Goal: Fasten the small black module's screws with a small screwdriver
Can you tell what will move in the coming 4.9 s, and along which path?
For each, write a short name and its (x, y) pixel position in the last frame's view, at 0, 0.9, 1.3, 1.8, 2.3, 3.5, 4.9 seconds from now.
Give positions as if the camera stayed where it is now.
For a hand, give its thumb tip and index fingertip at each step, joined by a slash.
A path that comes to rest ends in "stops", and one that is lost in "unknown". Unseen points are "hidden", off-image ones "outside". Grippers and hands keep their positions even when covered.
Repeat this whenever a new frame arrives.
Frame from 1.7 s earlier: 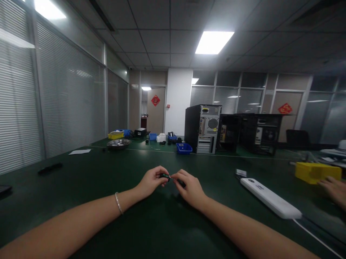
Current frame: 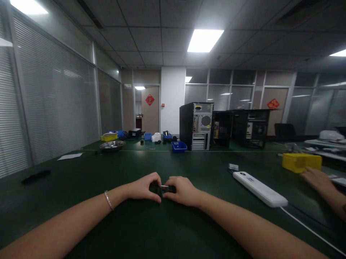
small black screwdriver: (169, 188) (172, 181) (171, 180) (169, 183) (168, 183) (172, 179) (173, 180)
small black module with green circuit board: (159, 189) (163, 183) (164, 182) (163, 179) (162, 180) (160, 175) (160, 176)
left hand: (160, 205)/(162, 189) (164, 186)/(168, 180) (164, 186)/(167, 179) (166, 182)/(167, 177) (166, 181)/(166, 178) (162, 176)/(165, 172) (163, 176)/(165, 172)
right hand: (165, 194)/(165, 190) (165, 184)/(165, 180) (165, 183)/(165, 179) (163, 185)/(164, 179) (162, 186)/(162, 179) (167, 181)/(165, 177) (167, 181)/(166, 178)

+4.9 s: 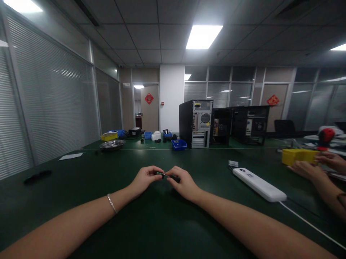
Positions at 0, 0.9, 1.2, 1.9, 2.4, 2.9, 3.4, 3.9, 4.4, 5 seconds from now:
small black module with green circuit board: (160, 174) (157, 172) (157, 172) (160, 172) (161, 172) (160, 174) (161, 176) (160, 174) (163, 187) (161, 186)
left hand: (163, 174)/(165, 170) (161, 171)/(163, 168) (160, 170)/(162, 165) (163, 173)/(165, 166) (163, 172)/(164, 168) (164, 175)/(165, 171) (164, 176)/(166, 172) (163, 175)/(165, 171) (168, 186)/(170, 185) (169, 196)/(165, 186)

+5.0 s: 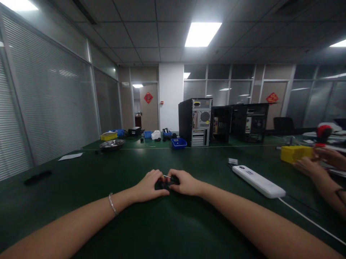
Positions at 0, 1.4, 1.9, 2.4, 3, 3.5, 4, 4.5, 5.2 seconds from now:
small black module with green circuit board: (162, 185) (163, 178) (163, 174) (152, 165) (159, 172) (161, 172) (162, 174) stops
left hand: (169, 195)/(165, 185) (168, 189)/(168, 175) (165, 173)/(168, 171) (155, 164)/(157, 160) (164, 174)/(166, 170) (164, 174)/(166, 170) (164, 177)/(166, 173) stops
right hand: (169, 184)/(167, 180) (164, 178)/(163, 174) (164, 179)/(162, 174) (165, 177)/(164, 172) (167, 176)/(166, 172) (169, 176)/(167, 173) stops

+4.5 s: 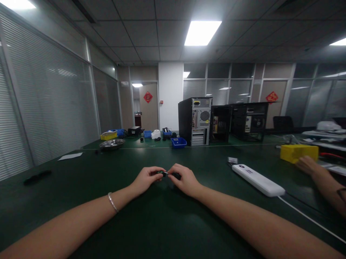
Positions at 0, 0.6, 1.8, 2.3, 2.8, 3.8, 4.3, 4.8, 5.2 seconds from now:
small black module with green circuit board: (162, 173) (162, 174) (161, 172) (163, 172) (162, 171) (160, 172) (162, 183) stops
left hand: (164, 176)/(166, 172) (164, 176)/(166, 173) (164, 173)/(166, 169) (163, 171)/(166, 168) (163, 170)/(165, 166) (163, 171)/(164, 167) (168, 184)/(170, 182) (169, 186)/(166, 181) (168, 189)/(167, 182)

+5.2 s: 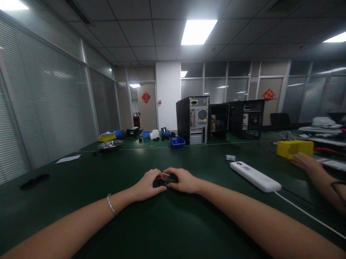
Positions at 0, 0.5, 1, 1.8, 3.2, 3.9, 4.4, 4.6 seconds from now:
small black module with green circuit board: (160, 182) (161, 174) (164, 174) (163, 171) (154, 168) (158, 170) (159, 172) (160, 173)
left hand: (166, 189)/(165, 181) (163, 176)/(166, 169) (165, 181)/(167, 170) (164, 175)/(165, 167) (156, 164)/(158, 162) (160, 172)/(162, 168) (161, 174)/(164, 170) (161, 174)/(164, 171)
right hand: (167, 183)/(163, 177) (166, 176)/(163, 168) (164, 175)/(162, 166) (164, 176)/(161, 168) (165, 175)/(164, 170) stops

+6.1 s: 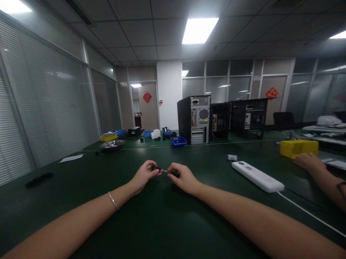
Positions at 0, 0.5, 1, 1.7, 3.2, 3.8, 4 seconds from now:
small black module with green circuit board: (156, 168) (161, 169) (161, 173) (161, 172) (160, 177) (165, 173) (164, 177)
left hand: (160, 168)/(162, 164) (163, 173)/(165, 168) (163, 175)/(165, 171) (164, 176)/(166, 172) (165, 178)/(166, 175) (166, 182)/(167, 170) (167, 184)/(167, 172)

